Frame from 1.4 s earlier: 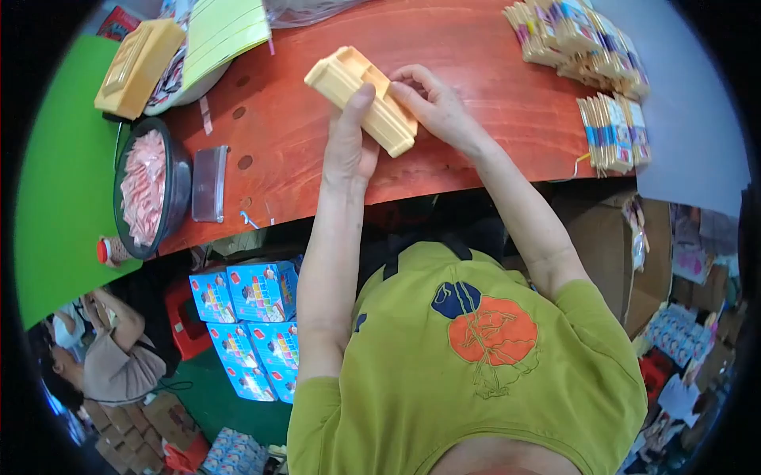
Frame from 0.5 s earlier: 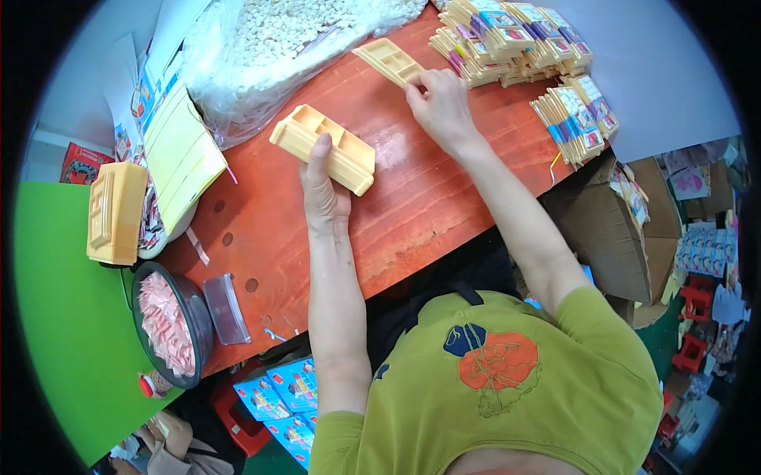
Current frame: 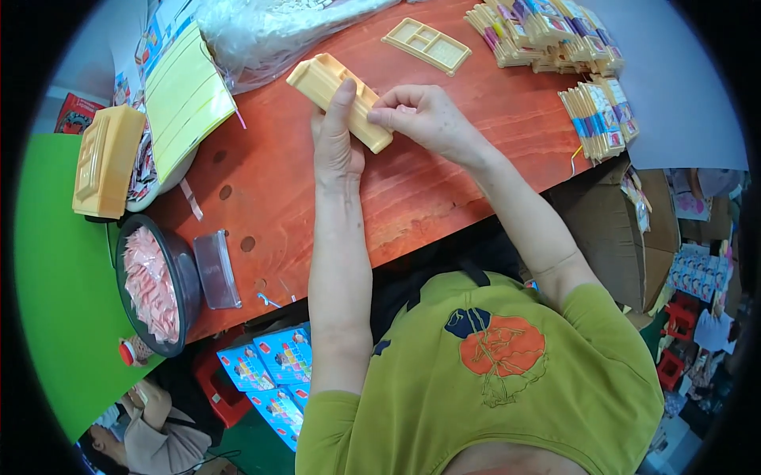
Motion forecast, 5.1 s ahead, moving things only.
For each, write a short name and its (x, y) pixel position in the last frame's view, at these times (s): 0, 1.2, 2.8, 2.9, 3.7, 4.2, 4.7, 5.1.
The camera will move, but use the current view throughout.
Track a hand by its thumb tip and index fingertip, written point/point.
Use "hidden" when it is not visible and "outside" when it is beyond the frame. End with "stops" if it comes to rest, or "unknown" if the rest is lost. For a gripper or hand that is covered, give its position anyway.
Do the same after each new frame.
stack of beige plastic trays: (339, 102) (321, 106) (299, 111) (298, 112) (263, 180) (272, 179) (255, 209) (253, 234)
beige compartment tray: hidden (389, 63) (408, 55) stops
beige compartment tray: hidden hidden hidden hidden hidden hidden (266, 165) (271, 131)
left hand: (348, 82)/(344, 76) (322, 85)/(320, 80) (299, 85)/(296, 84) (298, 86)/(296, 84) (240, 172)/(251, 159) (251, 184)/(270, 154) (238, 196)/(249, 180) (230, 236)/(243, 201)
right hand: (372, 113)/(374, 116) (418, 64)/(424, 58) (329, 113)/(329, 118) (330, 111)/(330, 116) (309, 123)/(317, 116) (302, 168)/(306, 163) (296, 173)/(303, 172) (283, 130)/(293, 126)

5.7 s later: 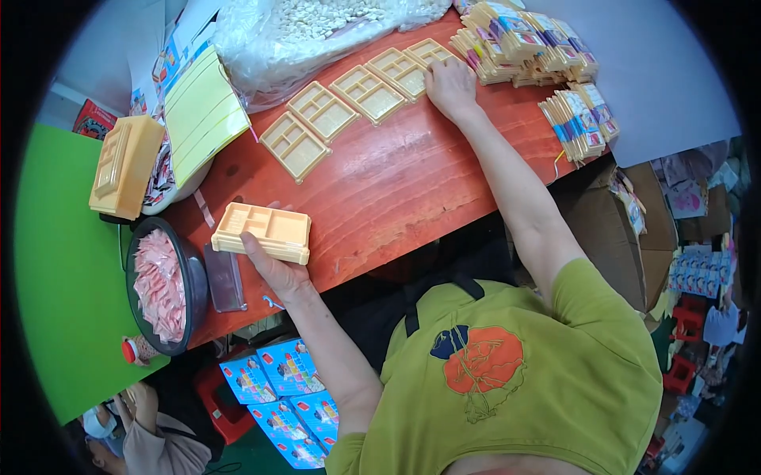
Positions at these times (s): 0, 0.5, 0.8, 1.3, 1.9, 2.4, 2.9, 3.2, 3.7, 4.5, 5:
stack of beige plastic trays: (263, 232) (263, 230) (262, 231) (262, 229) (263, 228) (315, 203) (414, 175) (401, 173) (378, 191) (345, 208) (353, 196)
beige compartment tray: (295, 145) (295, 145) (295, 145) (289, 140) (289, 131) stops
left hand: (241, 234)/(250, 206) (241, 232)/(251, 204) (241, 233)/(252, 205) (239, 232)/(252, 203) (239, 232)/(251, 203) (308, 193)/(306, 177) (429, 159)/(407, 145) (406, 153)/(404, 149) (395, 172)/(371, 162) (344, 197)/(322, 190) (380, 188)/(325, 177)
right hand: (426, 72)/(434, 66) (363, 97)/(365, 84) (324, 125)/(325, 111) (299, 172)/(296, 150) (390, 75)/(401, 65) (372, 175)/(362, 168) (444, 178)/(438, 179) (473, 120)/(478, 119) (412, 194)/(410, 197) (409, 125)/(414, 119) (397, 188)/(391, 191)

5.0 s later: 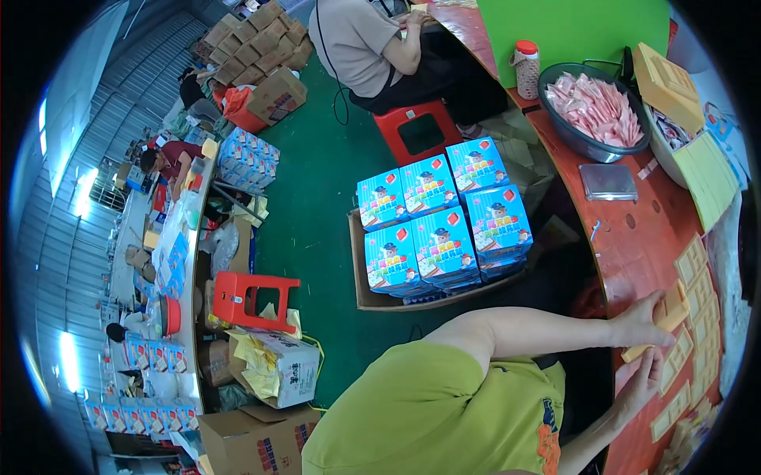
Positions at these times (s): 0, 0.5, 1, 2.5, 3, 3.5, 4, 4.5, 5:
stack of beige plastic trays: (661, 318) (652, 286) (661, 298) (637, 301) (647, 292) (609, 221) (610, 229) (641, 166) (626, 103)
beige compartment tray: (671, 411) (671, 411) (671, 411) (682, 390) (675, 402) stops
beige compartment tray: hidden (674, 316) (678, 336) stops
beige compartment tray: hidden hidden hidden hidden hidden (653, 241) (657, 262) (651, 274) (651, 274)
left hand: (669, 342)/(672, 295) (669, 294)/(660, 263) (668, 323)/(668, 274) (653, 307)/(652, 300) (660, 300)/(660, 283) (629, 215)/(621, 208) (626, 218)/(625, 218) (643, 142)/(644, 139) (620, 82)/(610, 76)
right hand: (650, 352)/(646, 345) (665, 332)/(663, 335) (647, 338)/(645, 331) (674, 388)/(679, 388) (639, 327)/(640, 322) (641, 260)/(639, 266) (642, 262)/(647, 267) (646, 383)/(644, 385) (638, 389)/(638, 393)

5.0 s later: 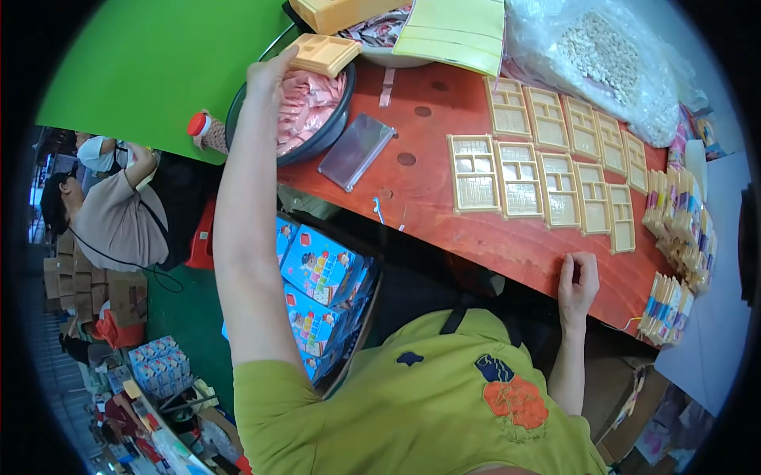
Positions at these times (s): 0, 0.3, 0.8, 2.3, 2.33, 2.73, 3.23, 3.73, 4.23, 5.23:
white bowl of green sticks: hidden hidden hidden (616, 184) (605, 193) (575, 250) (571, 265) (557, 270) (554, 284) (551, 287)
left hand: (296, 47)/(289, 50) (325, 86)/(319, 76) (408, 126)/(403, 126) (575, 223)/(555, 185) (575, 222)/(556, 185) (555, 265)/(545, 216) (552, 261)/(547, 239) (533, 257)/(531, 236) (533, 261)/(534, 244) (529, 258)/(535, 247)
right hand: (569, 258)/(572, 260) (571, 258)/(573, 261) (569, 260)/(571, 260) (607, 241)/(610, 232) (591, 255)/(595, 249) (580, 257)/(584, 251) (599, 259)/(601, 253) (622, 239)/(623, 238) (638, 268)/(641, 266) (600, 184)/(604, 191)

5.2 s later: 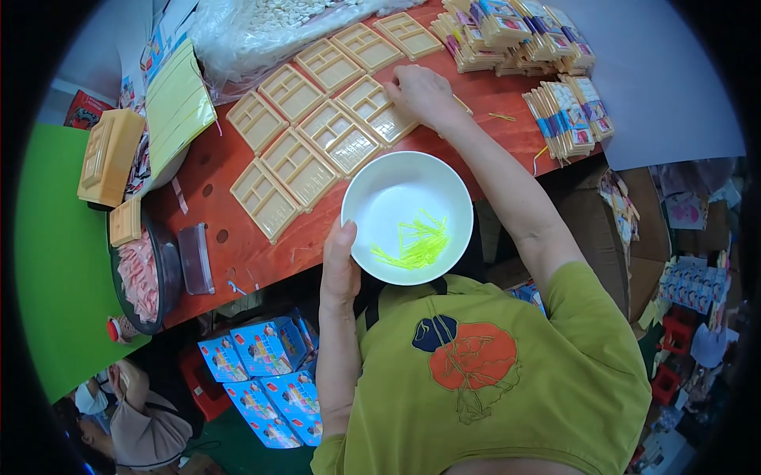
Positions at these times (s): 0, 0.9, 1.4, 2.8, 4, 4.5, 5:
beige compartment tray: (377, 109) (377, 109) (368, 145) (383, 116) (408, 98) stops
beige compartment tray: (339, 137) (339, 137) (339, 137) (339, 137) (315, 185) (363, 115) (357, 118)
beige compartment tray: (300, 167) (300, 167) (300, 167) (300, 167) (311, 229) (322, 144) (328, 148)
white bowl of green sticks: (407, 217) (407, 238) (408, 250) (332, 258) (287, 322) (285, 323) (297, 318)
right hand: (387, 86)/(400, 87) (453, 124)/(447, 119) (398, 147)/(396, 136) (401, 135)/(395, 129) (344, 206)/(351, 192) (356, 146)/(363, 140) (356, 153)/(354, 143)

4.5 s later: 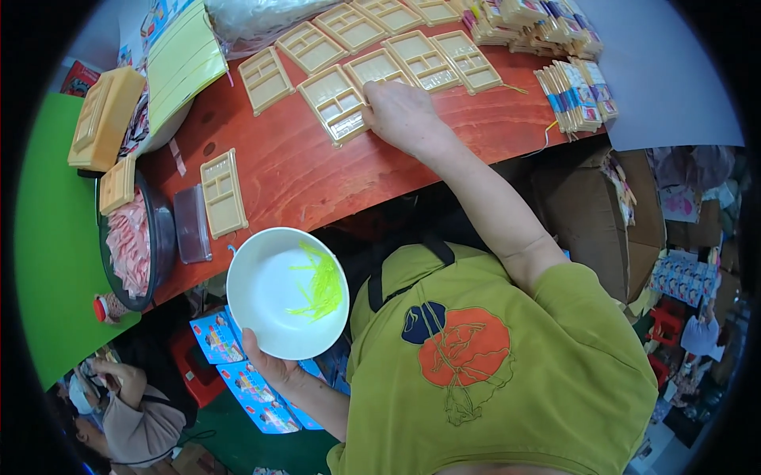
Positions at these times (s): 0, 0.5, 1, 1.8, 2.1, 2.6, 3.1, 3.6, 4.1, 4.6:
beige compartment tray: (224, 192) (224, 192) (227, 187) (297, 125) (300, 137) stops
white bowl of green sticks: (288, 293) (301, 288) (290, 330) (296, 287) (306, 233) (387, 201) (402, 198) (414, 188) stops
left hand: (245, 329)/(250, 299) (246, 328)/(253, 298) (251, 368)/(254, 340) (243, 325)/(252, 291) (252, 270)/(256, 241) (330, 217)/(330, 192) (346, 205)/(347, 185) (359, 190)/(360, 170) (370, 182)/(370, 161) (367, 187)/(367, 165)
right hand: (370, 106)/(377, 101) (372, 112)/(370, 102) (257, 169)/(246, 168) (296, 162)/(298, 155) (323, 167)/(321, 156) (409, 224)/(410, 216) (410, 223)/(405, 216) (418, 220)/(414, 212) (482, 85)/(480, 80) (496, 67)/(491, 59)

